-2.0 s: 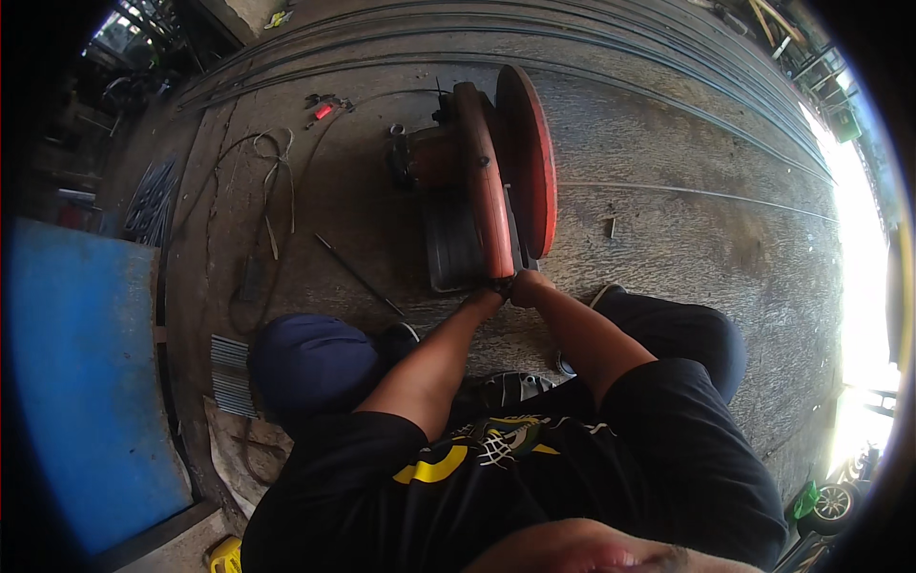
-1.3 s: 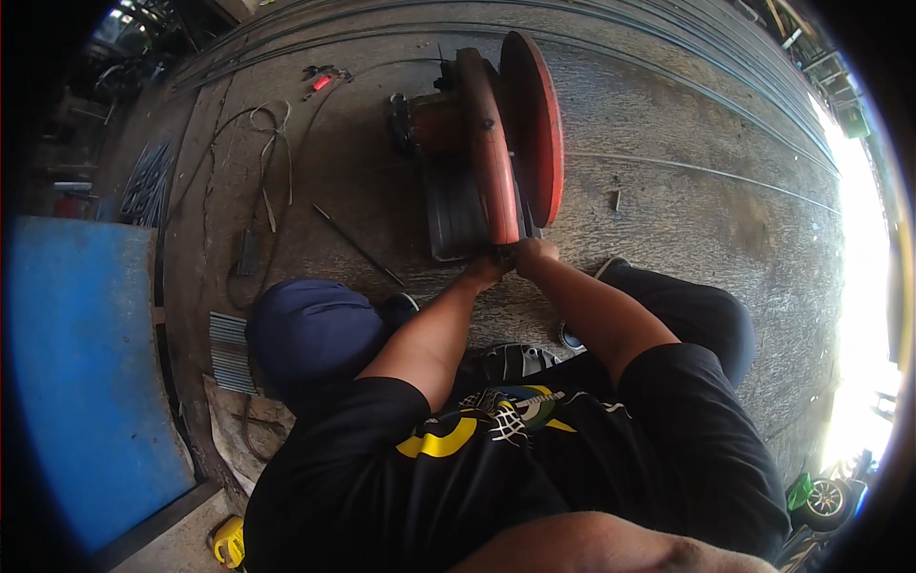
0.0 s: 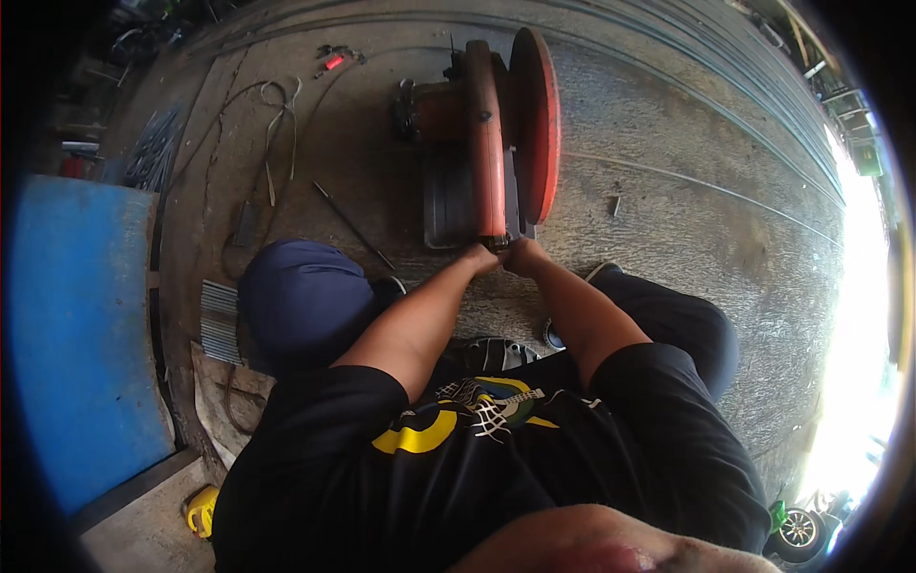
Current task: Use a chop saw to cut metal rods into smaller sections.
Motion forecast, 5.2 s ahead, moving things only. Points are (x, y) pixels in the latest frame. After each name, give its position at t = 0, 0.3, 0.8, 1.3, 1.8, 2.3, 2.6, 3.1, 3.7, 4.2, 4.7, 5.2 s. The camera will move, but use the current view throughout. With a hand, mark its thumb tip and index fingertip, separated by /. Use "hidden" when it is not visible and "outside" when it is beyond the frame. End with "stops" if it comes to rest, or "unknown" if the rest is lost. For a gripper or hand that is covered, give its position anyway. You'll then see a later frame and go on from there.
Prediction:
red chop saw head: (487, 117) (487, 117) (486, 113) (491, 96) (501, 49) (502, 55) (503, 54) (503, 56) (502, 54) (500, 74) (488, 109) (488, 120)
left hand: (510, 254)/(491, 250) (481, 219)/(467, 231) (466, 121)/(475, 135) (518, 77)/(513, 90) (523, 6)/(516, 14) (522, 2)/(517, 9) (520, 6)/(521, 17) (522, 10)/(519, 17) (517, 8)/(513, 16) (523, 43)/(516, 46) (516, 137)/(509, 150) (512, 170)/(499, 142)
right hand: (506, 260)/(513, 257) (539, 254)/(547, 245) (535, 153)/(559, 145) (539, 97)/(578, 82) (538, 12)/(556, 18) (544, 14)/(561, 24) (541, 12)/(561, 23) (541, 13)/(560, 24) (541, 13)/(560, 23) (544, 42)/(562, 42) (540, 123)/(565, 104) (536, 149)/(563, 127)

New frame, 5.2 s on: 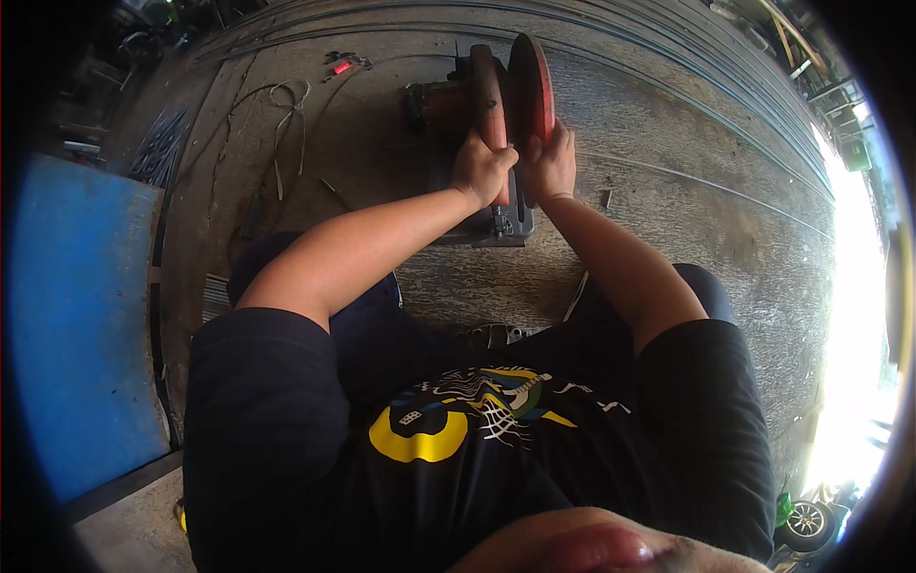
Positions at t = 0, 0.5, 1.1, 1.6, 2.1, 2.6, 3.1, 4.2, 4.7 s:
left hand: (513, 152)/(500, 130) (512, 166)/(499, 144) stops

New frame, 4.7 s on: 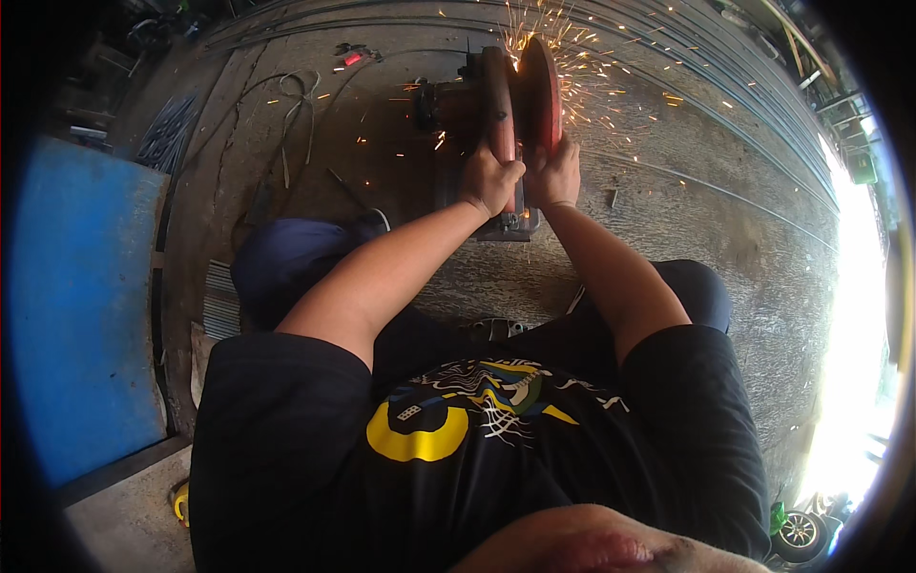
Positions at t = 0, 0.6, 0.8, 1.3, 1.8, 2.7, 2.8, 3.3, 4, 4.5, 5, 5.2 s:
left hand: (521, 166)/(509, 140) (521, 166)/(506, 139) (520, 166)/(506, 138) (521, 169)/(507, 146) (519, 169)/(506, 146) (520, 169)/(507, 143) (520, 169)/(505, 142) (522, 170)/(506, 141) (521, 169)/(514, 147) (529, 166)/(525, 152) stops
right hand: (537, 149)/(562, 132) (537, 150)/(561, 133) (537, 150)/(562, 133) (537, 151)/(562, 134) (537, 151)/(562, 134) (538, 153)/(562, 135) (538, 153)/(562, 136) (537, 153)/(561, 136) (489, 98)/(508, 79) (479, 127)/(501, 88) (488, 130)/(503, 85) (487, 133)/(498, 90)

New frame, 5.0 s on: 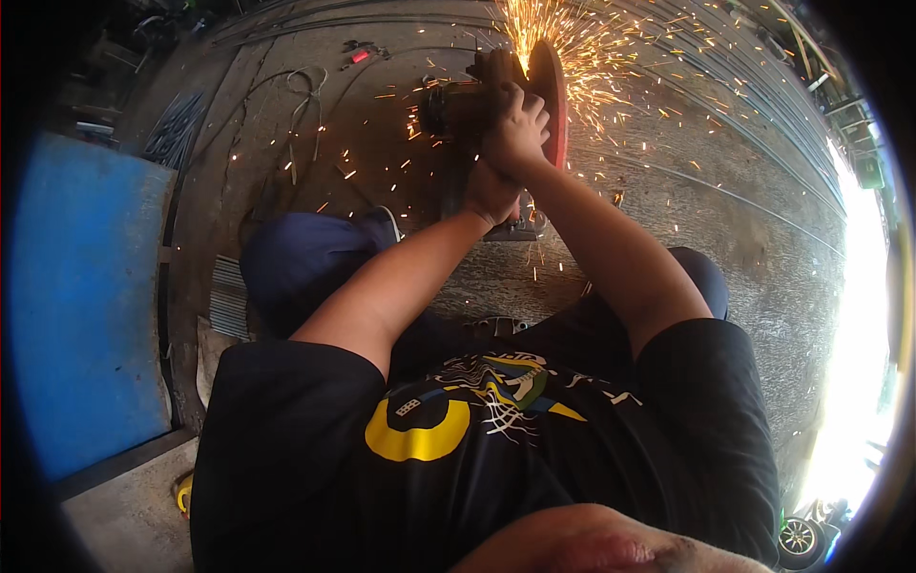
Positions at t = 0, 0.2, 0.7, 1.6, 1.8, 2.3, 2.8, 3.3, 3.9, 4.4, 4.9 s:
left hand: (534, 168)/(531, 158) (532, 167)/(529, 153) (531, 183)/(531, 170) (530, 182)/(533, 176) (528, 182)/(532, 179) (529, 181)/(530, 177) (528, 182)/(530, 177) (529, 182)/(530, 176) (529, 182)/(531, 179) (529, 182)/(531, 179) (525, 126)/(515, 123)
right hand: (495, 129)/(510, 84) (494, 131)/(506, 89) (495, 141)/(509, 107) (496, 141)/(507, 106) unknown

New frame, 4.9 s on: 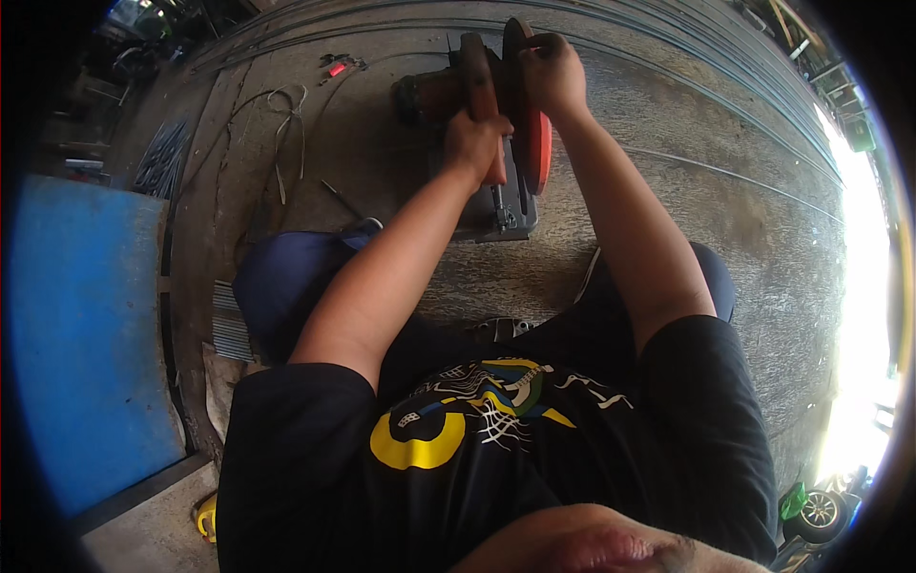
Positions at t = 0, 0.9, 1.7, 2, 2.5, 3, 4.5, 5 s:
red chop saw head: (487, 97) (484, 18) (476, 18) (476, 28) (476, 46) stops
left hand: (504, 124)/(495, 121) outside outside (436, 77)/(436, 90) (483, 253)/(473, 249) (501, 273)/(488, 268) (511, 270)/(503, 243) (519, 281)/(512, 260)
right hand: (520, 50)/(532, 41) (537, 13)/outside outside (539, 0)/outside (547, 236)/(563, 230) (508, 247)/(509, 241) (545, 239)/(557, 240) (541, 240)/(550, 238)

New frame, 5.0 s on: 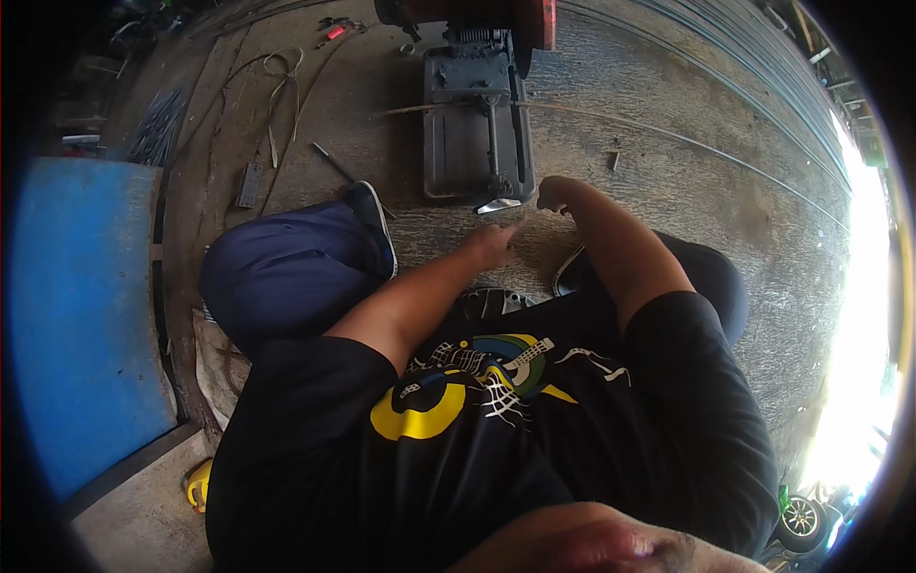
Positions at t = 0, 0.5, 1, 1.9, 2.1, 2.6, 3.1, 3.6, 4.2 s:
left hand: (513, 251)/(506, 229) (514, 263)/(512, 245) (509, 265)/(506, 243) (481, 297)/(470, 293) (503, 259)/(506, 230) (492, 281)/(488, 270) (481, 294)/(480, 283) (497, 294)/(490, 285) (490, 289)/(479, 284)

